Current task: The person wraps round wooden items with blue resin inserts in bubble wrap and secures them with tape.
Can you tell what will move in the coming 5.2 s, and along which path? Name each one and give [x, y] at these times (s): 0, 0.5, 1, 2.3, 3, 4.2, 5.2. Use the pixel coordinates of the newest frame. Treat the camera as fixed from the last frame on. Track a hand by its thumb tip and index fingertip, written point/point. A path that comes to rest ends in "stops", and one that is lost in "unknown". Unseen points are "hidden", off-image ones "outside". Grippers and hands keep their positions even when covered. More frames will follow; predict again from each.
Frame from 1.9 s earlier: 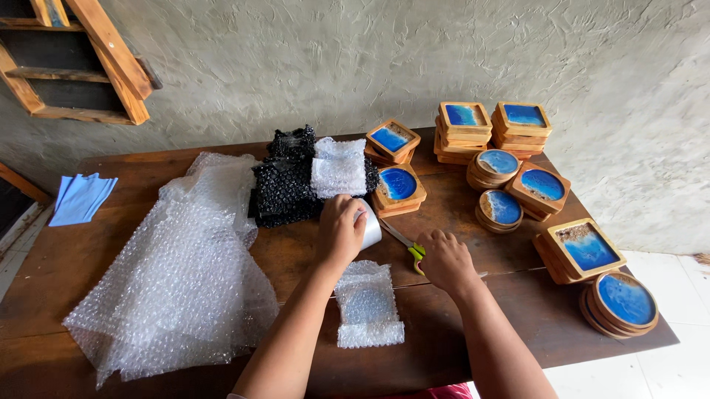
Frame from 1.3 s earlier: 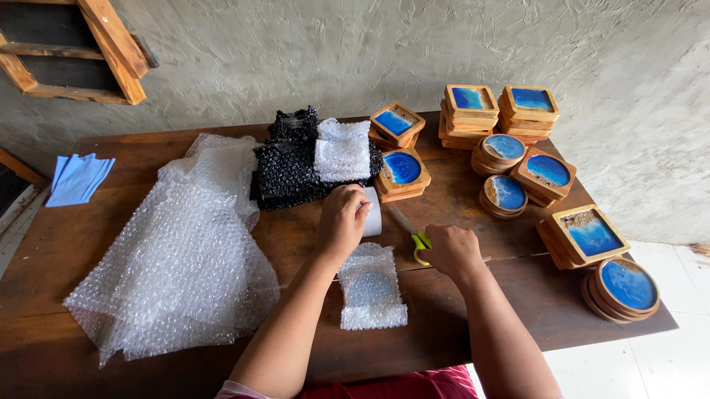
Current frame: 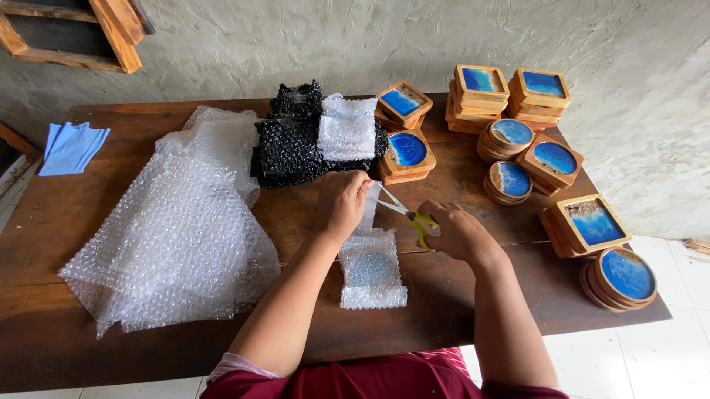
roll of clear tape: [365, 208] [352, 216] [351, 214] [358, 209] [360, 201] stops
green-handled scissors: [414, 217] [418, 207] [414, 203] [409, 199] [431, 219] stops
left hand: [374, 180]/[367, 184] [370, 181]/[363, 180] [371, 180]/[370, 179] [367, 169]/[366, 172] [350, 163]/[350, 167] [371, 223]/[374, 225] [388, 239]/[381, 235]
right hand: [427, 235]/[420, 208] [429, 224]/[417, 199] [426, 220]/[413, 192] [424, 211]/[408, 190] [438, 232]/[442, 212] [397, 207]/[394, 210] [389, 216]/[391, 226]

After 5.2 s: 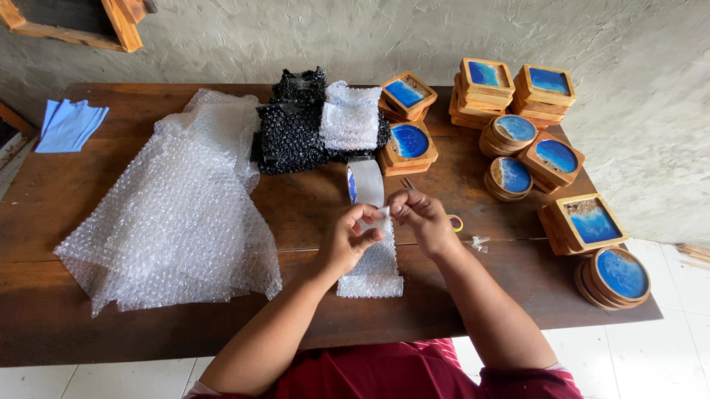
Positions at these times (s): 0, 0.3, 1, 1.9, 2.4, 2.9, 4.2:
small piece of clear tape: [382, 214] [386, 210] [380, 209] [377, 228] [389, 258] [378, 257] hidden
left hand: [389, 227]/[382, 223] [357, 205]/[346, 195] [354, 243]/[346, 221] [357, 252]/[362, 253] [354, 271]/[358, 265] [368, 306]/[364, 262] [372, 301]/[362, 259]
right hand: [391, 204]/[392, 215] [396, 201]/[390, 209] [388, 203]/[373, 203] [381, 218]/[366, 220] [394, 256]/[375, 246] [388, 254]/[380, 251] [381, 240]/[384, 240]

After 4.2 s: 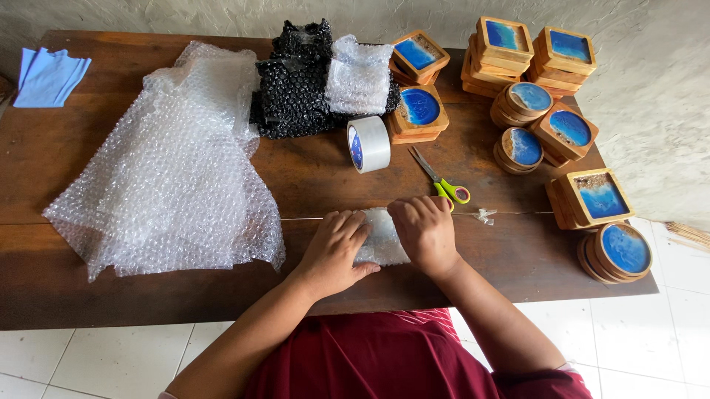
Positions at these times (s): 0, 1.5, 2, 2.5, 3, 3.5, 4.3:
coaster in clear bubble wrap: [380, 237] [379, 233] [378, 235] [377, 235] [380, 236] [378, 240] [282, 65]
left hand: [379, 272]/[369, 230] [384, 270]/[373, 225] [383, 272]/[375, 228] [378, 275]/[372, 227] [380, 272]/[376, 240] [376, 258]/[372, 234] [329, 222]/[346, 205]
right hand: [391, 210]/[394, 211] [383, 262]/[382, 249] [379, 250]/[382, 235] [377, 257]/[385, 224] [394, 245]/[388, 236] [390, 250]/[376, 231] [285, 39]/[324, 27]

